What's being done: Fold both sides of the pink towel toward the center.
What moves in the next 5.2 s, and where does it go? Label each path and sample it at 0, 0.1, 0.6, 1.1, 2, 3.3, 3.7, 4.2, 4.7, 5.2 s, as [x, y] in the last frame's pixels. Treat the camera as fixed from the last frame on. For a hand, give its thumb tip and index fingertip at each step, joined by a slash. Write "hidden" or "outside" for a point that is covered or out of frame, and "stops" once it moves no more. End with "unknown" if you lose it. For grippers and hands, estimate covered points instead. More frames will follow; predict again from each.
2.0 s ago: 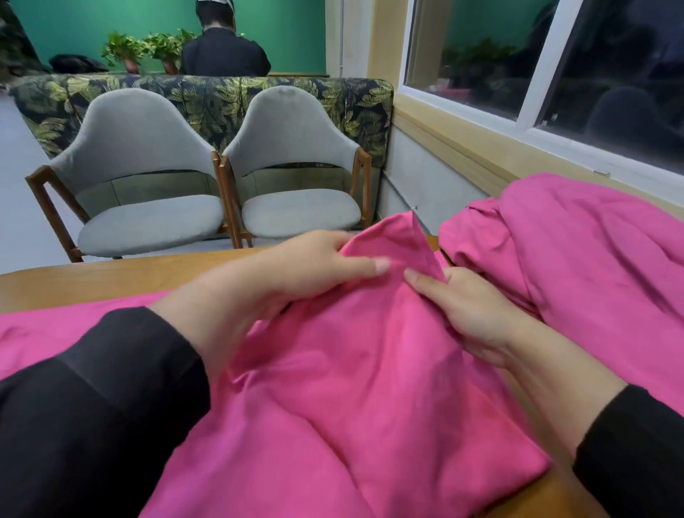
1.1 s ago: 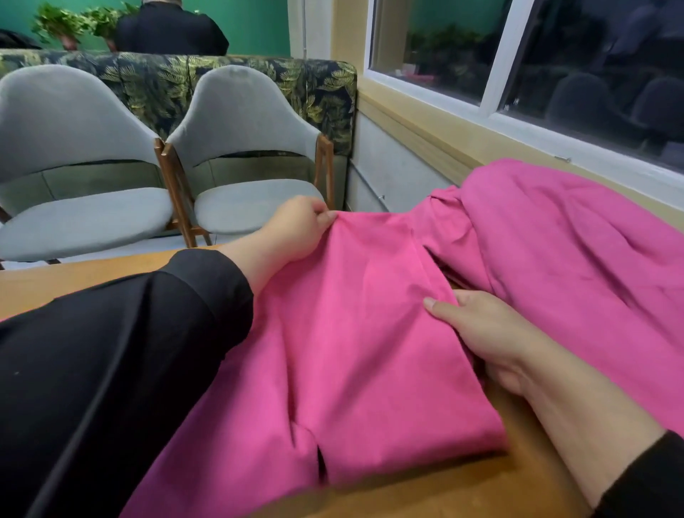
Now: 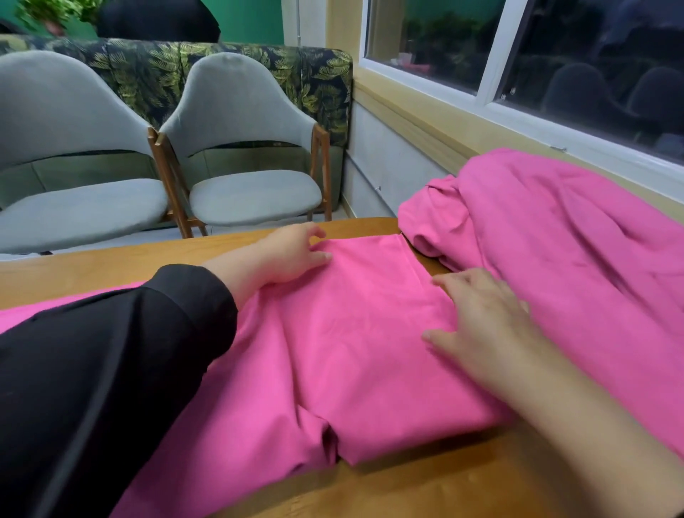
pink towel: [289, 368] [267, 373] [132, 413] [68, 462] outside [108, 405] [129, 406] [159, 399] [187, 382] [184, 406]
left hand: [330, 253]/[322, 235] [310, 261]/[304, 236] [68, 366]/[60, 360] outside outside outside outside [19, 301]/[11, 301] [87, 284]/[84, 288] [200, 314]/[202, 306]
right hand: [417, 334]/[427, 280] [373, 341]/[376, 307] [169, 311]/[173, 300] outside/[28, 390] outside [190, 269]/[205, 266] [239, 268]/[235, 272] [253, 269]/[247, 260] [267, 253]/[282, 243] [281, 298]/[285, 304]

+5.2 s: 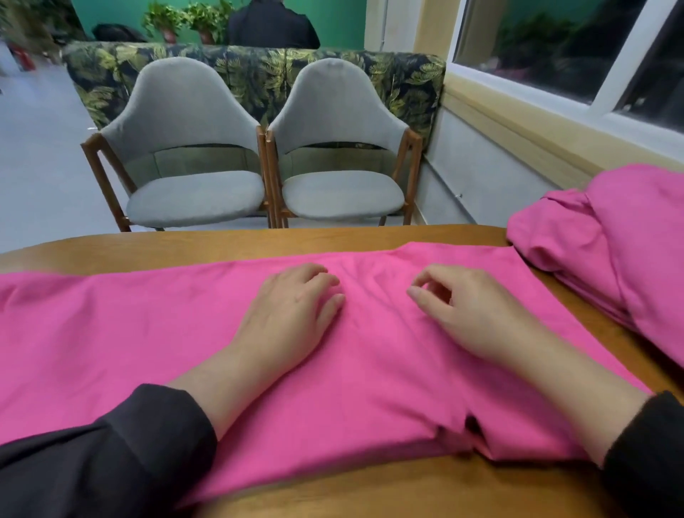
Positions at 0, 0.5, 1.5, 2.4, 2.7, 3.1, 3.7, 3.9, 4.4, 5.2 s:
pink towel: [321, 374] [299, 354] [331, 367] [309, 364] [316, 378] [310, 362] [340, 380] [341, 371] [365, 358] [285, 364]
left hand: [341, 296]/[332, 289] [381, 453]/[374, 412] [340, 470]/[339, 407] [391, 490]/[422, 422] outside/[484, 470] [473, 464]/[453, 399] [409, 307]/[394, 272] [385, 285]/[364, 255] [344, 253]/[343, 258] [242, 325]/[231, 292]
right hand: [412, 291]/[414, 297] [580, 443]/[561, 424] outside/[661, 406] [597, 470]/[563, 422] [564, 466]/[524, 410] [504, 417]/[492, 363] [436, 290]/[438, 261] [431, 291]/[436, 263] [410, 279]/[422, 243] [382, 302]/[373, 279]

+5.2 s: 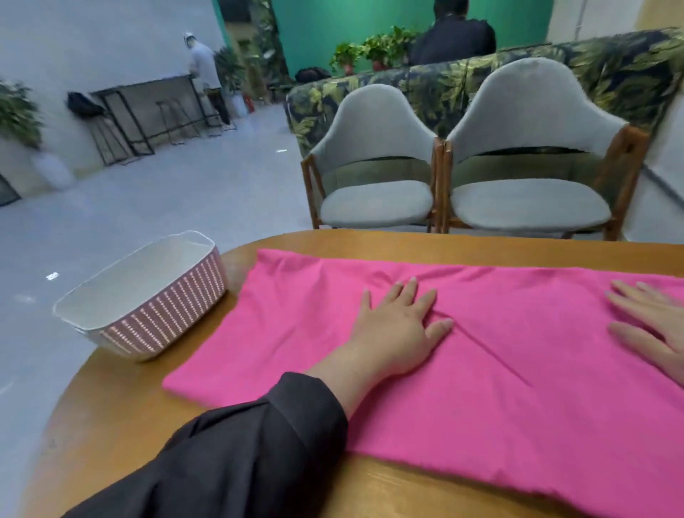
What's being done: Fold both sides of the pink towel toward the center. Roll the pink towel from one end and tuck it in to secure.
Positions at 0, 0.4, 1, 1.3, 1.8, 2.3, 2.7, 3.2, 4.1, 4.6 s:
pink towel: [481, 368] [461, 342] [369, 326] [356, 312] [358, 330] [345, 326] [349, 325] [356, 311] [318, 327] [288, 307]
left hand: [447, 320]/[431, 289] [318, 307]/[307, 283] [273, 322]/[289, 307] [271, 327]/[302, 315] [260, 311]/[236, 322] [237, 306]/[231, 294] [249, 305]/[248, 270] [247, 314]/[245, 272] [204, 351]/[200, 345] [196, 304]/[198, 298]
right hand: [614, 329]/[595, 300] [351, 333]/[365, 300] [283, 315]/[296, 294] [296, 287]/[292, 287] [297, 290]/[308, 308] [297, 288]/[310, 306] [285, 294]/[296, 310] [259, 286]/[268, 271] [233, 443]/[261, 403] [285, 299]/[298, 309]

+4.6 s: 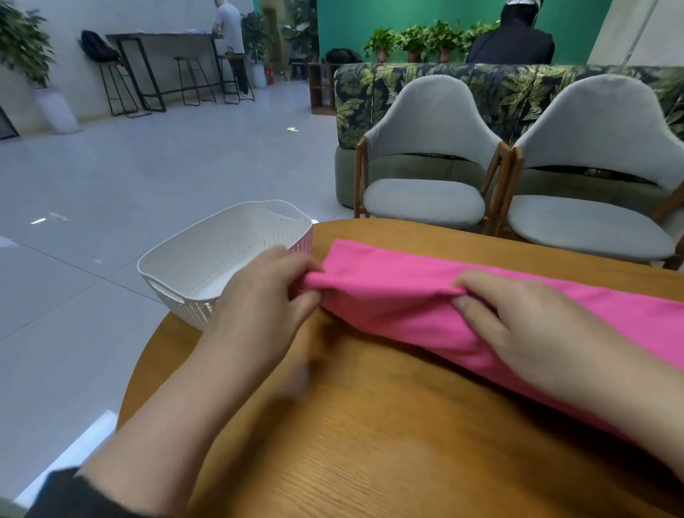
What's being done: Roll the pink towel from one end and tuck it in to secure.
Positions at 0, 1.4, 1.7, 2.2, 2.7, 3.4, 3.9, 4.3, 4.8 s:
pink towel: [449, 310] [636, 358] outside [679, 343] [651, 343] [668, 340] [682, 341] outside [652, 335]
left hand: [322, 288]/[325, 281] [609, 328]/[586, 314] [668, 347]/[649, 348] [618, 282]/[605, 289] [594, 283]/[584, 289] outside outside outside outside
right hand: [451, 300]/[454, 313] outside/[672, 347] outside outside outside outside outside outside outside

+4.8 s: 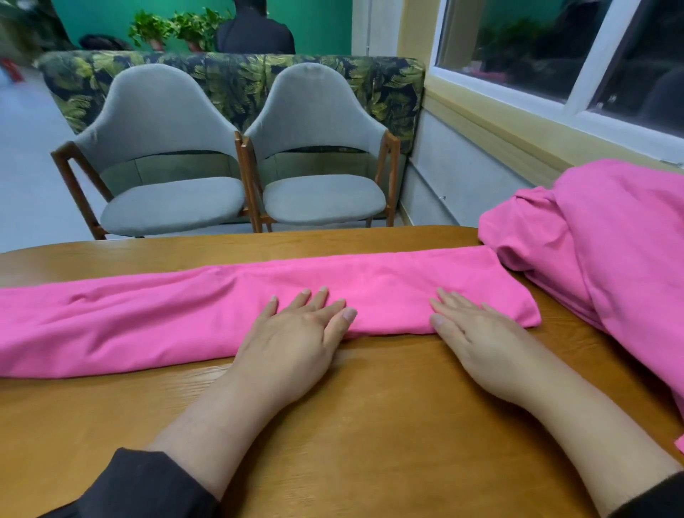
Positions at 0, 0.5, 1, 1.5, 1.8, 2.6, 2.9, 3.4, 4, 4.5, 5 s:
pink towel: [246, 304] [209, 315] [193, 320] [171, 321] [151, 323] [193, 313] [223, 281] [242, 274] [299, 307] [213, 354] [171, 374]
left hand: [351, 310]/[347, 291] [136, 297]/[149, 285] [25, 311]/[34, 304] outside/[5, 278] [88, 307]/[89, 283] [70, 352]/[115, 318] [91, 271]/[114, 262] [160, 247]/[130, 226] [204, 265]/[191, 241] [167, 282]/[152, 259] [94, 471]/[113, 421]
right hand: [432, 316]/[426, 289] [246, 288]/[242, 285] [210, 268]/[209, 266] [170, 297]/[174, 272] [158, 299]/[169, 270] [199, 282]/[215, 271] [224, 261]/[255, 263] [240, 245]/[265, 261] [272, 251]/[273, 253] [233, 297]/[262, 260] [234, 428]/[229, 398]

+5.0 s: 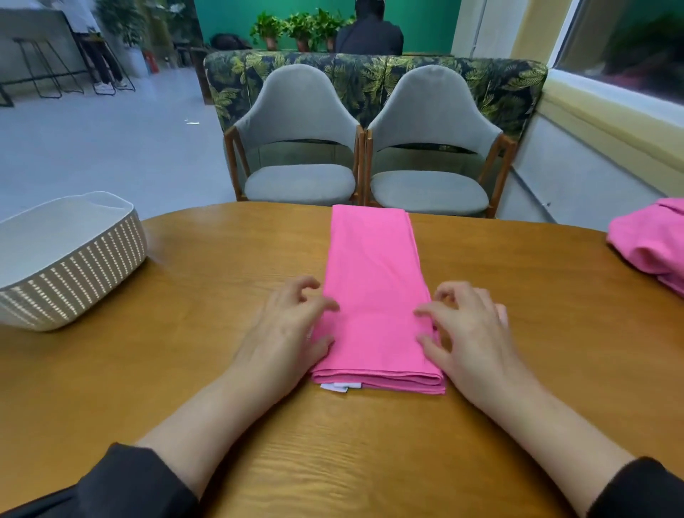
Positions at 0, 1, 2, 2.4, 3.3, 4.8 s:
pink towel: [376, 294] [374, 286] stops
left hand: [329, 344]/[340, 315] [345, 357]/[343, 354] [331, 362]/[338, 346] [336, 333]/[321, 347] [338, 335]/[334, 332] [331, 322]/[331, 314]
right hand: [416, 339]/[412, 319] [404, 386]/[404, 361] [415, 367]/[409, 350] [418, 337]/[419, 355] [415, 336]/[408, 339] [418, 325]/[415, 328]

